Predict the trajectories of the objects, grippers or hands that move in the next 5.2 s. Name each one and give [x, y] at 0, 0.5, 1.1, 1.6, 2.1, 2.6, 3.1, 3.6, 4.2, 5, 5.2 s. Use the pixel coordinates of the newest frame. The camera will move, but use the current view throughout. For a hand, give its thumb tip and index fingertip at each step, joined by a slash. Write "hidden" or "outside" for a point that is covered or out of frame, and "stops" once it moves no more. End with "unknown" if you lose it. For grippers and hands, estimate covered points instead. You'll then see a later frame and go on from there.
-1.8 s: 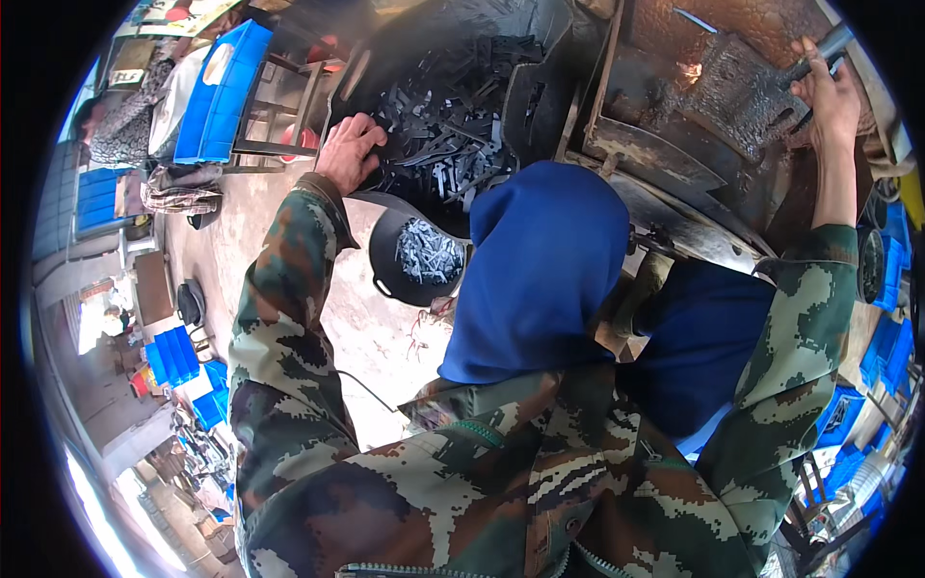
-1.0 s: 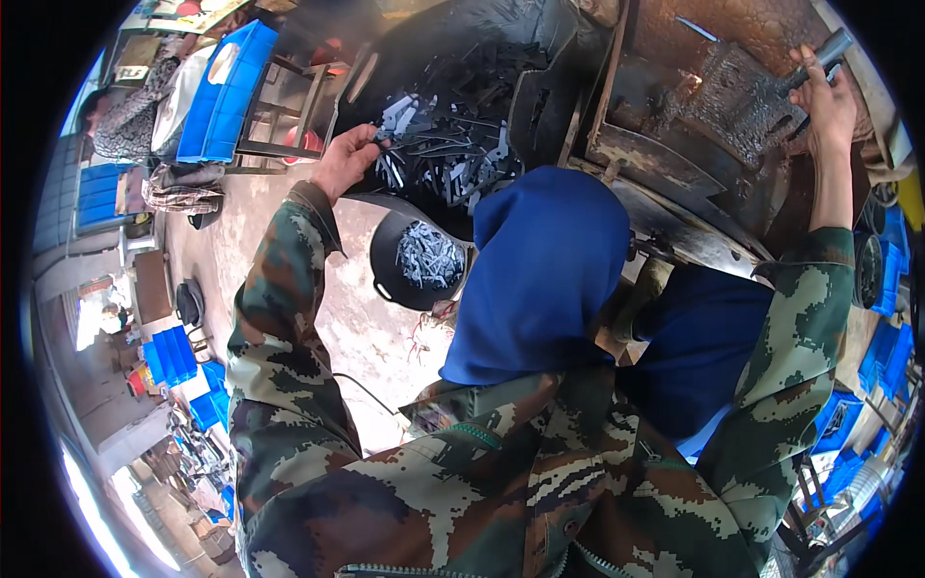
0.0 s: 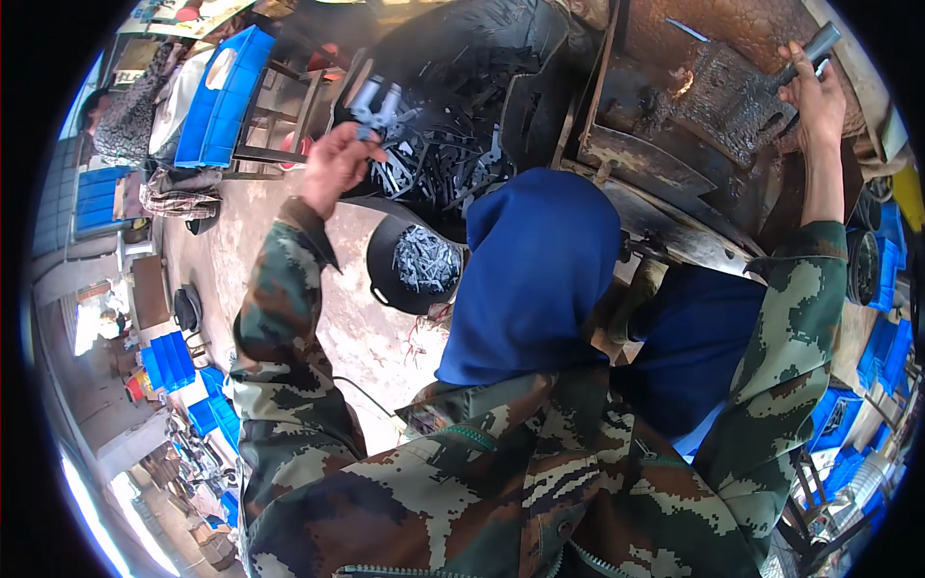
pivoting grinding jig with steel handle: [757, 91] [754, 93] [761, 95] [755, 94] [749, 94] [754, 120] [792, 122] [734, 104] [727, 93] [762, 135] [765, 113]
bunch of dark metal blade blanks: [376, 116] [426, 135] [460, 130] [445, 91] outside [820, 42] [815, 53] [804, 40] [813, 68] [794, 58] [778, 39]
thin metal pick with pale grip: hidden hidden hidden hidden [802, 62] [814, 69] [826, 75] hidden hidden hidden hidden
left hand: [371, 144]/[375, 139] [410, 161]/[413, 145] [449, 156]/[448, 138] [429, 118]/[452, 109] [657, 41]/[683, 35] [807, 64]/[807, 68] [781, 41]/[805, 80] [806, 57]/[802, 57] [811, 84]/[797, 81] [786, 79]/[776, 75] [774, 63]/[761, 61]
right hand: [793, 45]/[787, 45] [789, 46]/[789, 45] [797, 47]/[790, 46] [782, 39]/[784, 44] [777, 41]/[779, 47] [778, 48]/[783, 45] [795, 59]/[803, 64] [804, 66]/[803, 62] [803, 76]/[801, 62] [795, 57]/[788, 51] [789, 59]/[786, 62]

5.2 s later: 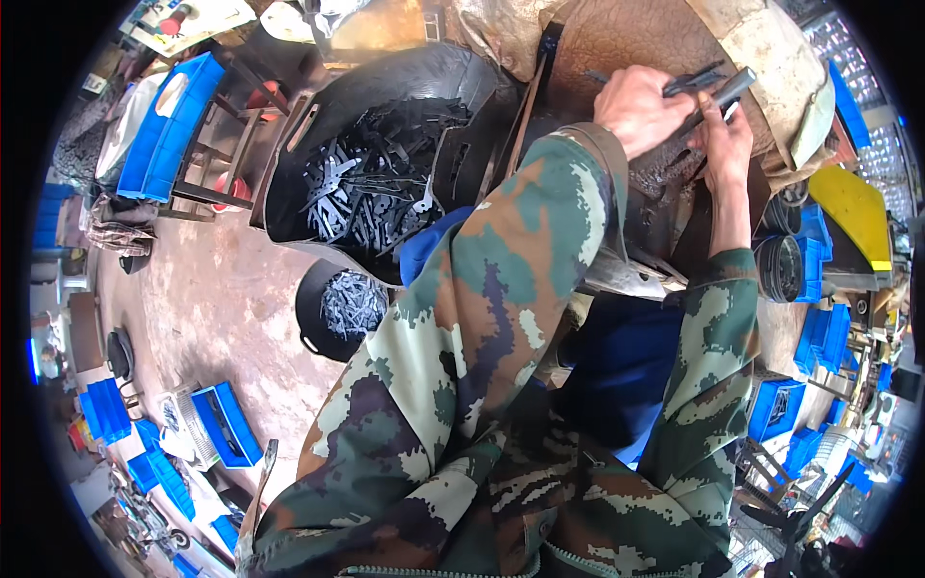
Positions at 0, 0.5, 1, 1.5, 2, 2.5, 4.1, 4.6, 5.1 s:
pivoting grinding jig with steel handle: [676, 147] [634, 233] [632, 233] [632, 233] [632, 233] [632, 233] [653, 138] [646, 150] [639, 161]
bunch of dark metal blade blanks: [691, 81] [656, 106] [623, 131] [669, 130] [623, 143] [629, 145] hidden hidden hidden
curved steel blade blank: hidden hidden hidden [690, 163] [699, 195] [710, 213] hidden hidden hidden
thin metal pick with pale grip: hidden hidden [697, 210] [702, 198] [715, 223] [730, 224] hidden hidden hidden
left hand: [684, 104]/[673, 103] [649, 123]/[636, 120] [610, 144]/[599, 133] [670, 143]/[661, 152] [608, 152]/[605, 157] [616, 149]/[612, 150] unknown
right hand: [702, 96]/[699, 99] [644, 278]/[632, 257] [677, 212]/[670, 207] [698, 164]/[688, 157] [723, 185]/[704, 184] [730, 194]/[716, 197] [695, 89]/[698, 89] unknown

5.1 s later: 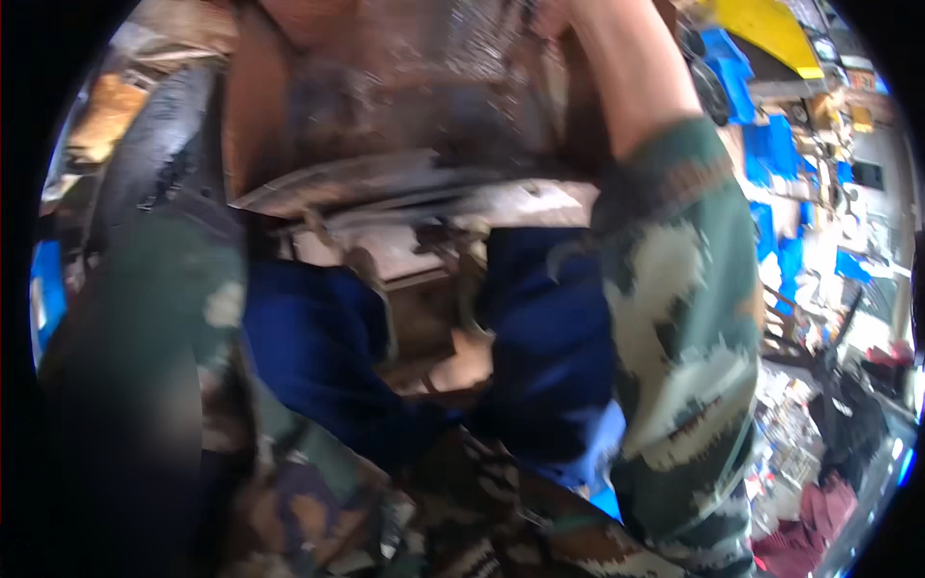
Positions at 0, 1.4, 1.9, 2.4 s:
pivoting grinding jig with steel handle: [462, 36] [463, 41] outside [516, 13]

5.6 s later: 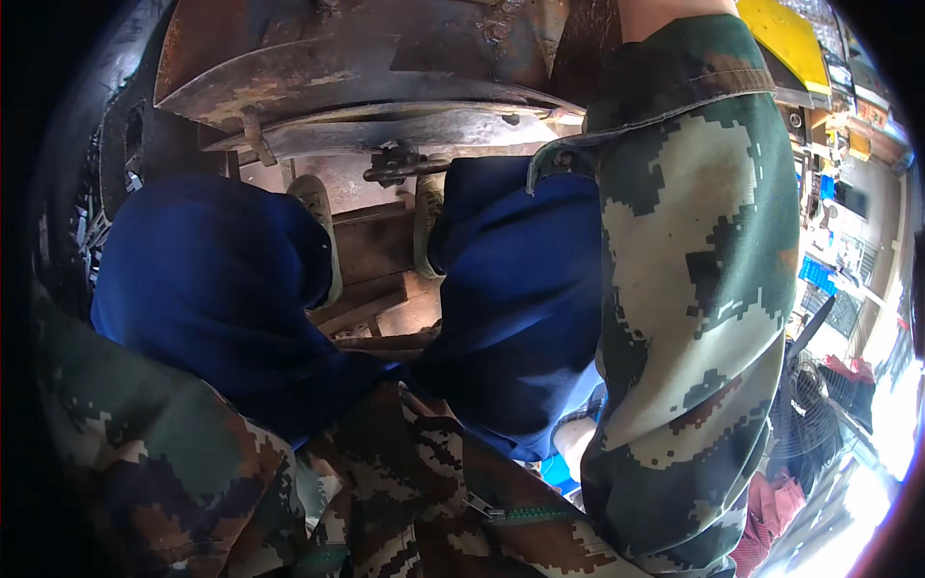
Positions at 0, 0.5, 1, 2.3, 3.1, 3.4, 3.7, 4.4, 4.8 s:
pivoting grinding jig with steel handle: hidden hidden outside [448, 46] [444, 53] [444, 53] [444, 53] [444, 53] [436, 55]
thin metal pick with pale grip: hidden hidden hidden [478, 136] outside outside outside [680, 17] outside

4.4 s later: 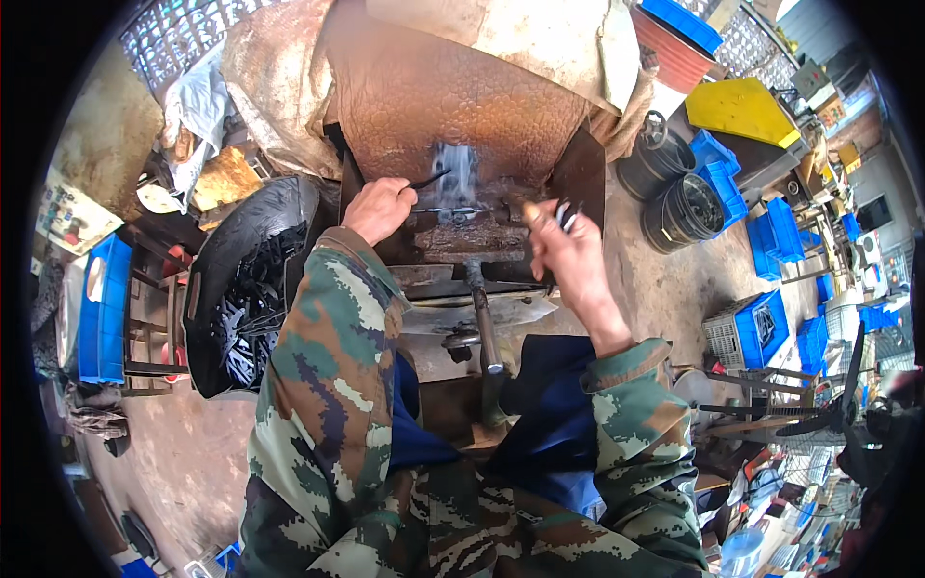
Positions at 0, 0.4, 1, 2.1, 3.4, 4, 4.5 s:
pivoting grinding jig with steel handle: [474, 272] [471, 272] [475, 188] [490, 168] [477, 168] stops
bunch of dark metal blade blanks: [426, 181] [416, 177] [419, 138] [462, 133] [252, 330] [225, 314] [248, 288]
thin metal pick with pale grip: [564, 220] [542, 187] [514, 149] [520, 105] stops
left hand: [409, 192]/[403, 198] [394, 188]/[390, 195] [413, 153]/[413, 158] [446, 151]/[444, 160] [247, 339]/[236, 331] [233, 324]/[227, 318] [246, 301]/[237, 297]
right hand: [530, 211]/[531, 226] [506, 327]/[469, 307] [478, 145]/[486, 141] [485, 107]/[492, 102] stops

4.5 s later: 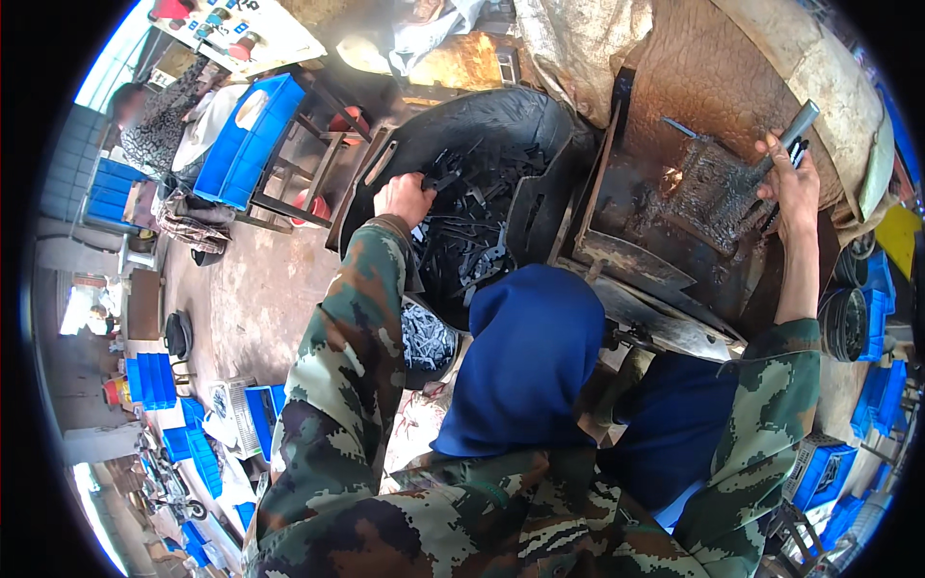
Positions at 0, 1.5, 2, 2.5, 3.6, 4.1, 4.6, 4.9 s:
pivoting grinding jig with steel handle: [737, 189] [735, 189] [710, 178] [701, 179] [736, 203] [738, 220] [729, 231] [717, 283]
bunch of dark metal blade blanks: [437, 179] [542, 142] [786, 131] [780, 158] [776, 157] [769, 145] [705, 105] [719, 138]
thin metal pick with pale grip: [795, 158] [790, 152] hidden hidden hidden hidden [790, 219] [778, 242]
left hand: [429, 192]/[419, 183] [522, 170]/[541, 167] [779, 160]/[776, 180] [763, 181]/[755, 172] [761, 181]/[750, 175] [760, 172]/[749, 167] [718, 131]/[702, 132] [718, 163]/[697, 172]
right hand: [770, 137]/[770, 132] [766, 133]/[766, 129] [774, 147]/[768, 140] [777, 143]/[776, 137] [772, 142]/[773, 133] [776, 143]/[776, 134] [758, 199]/[759, 192] [706, 334]/[705, 308]

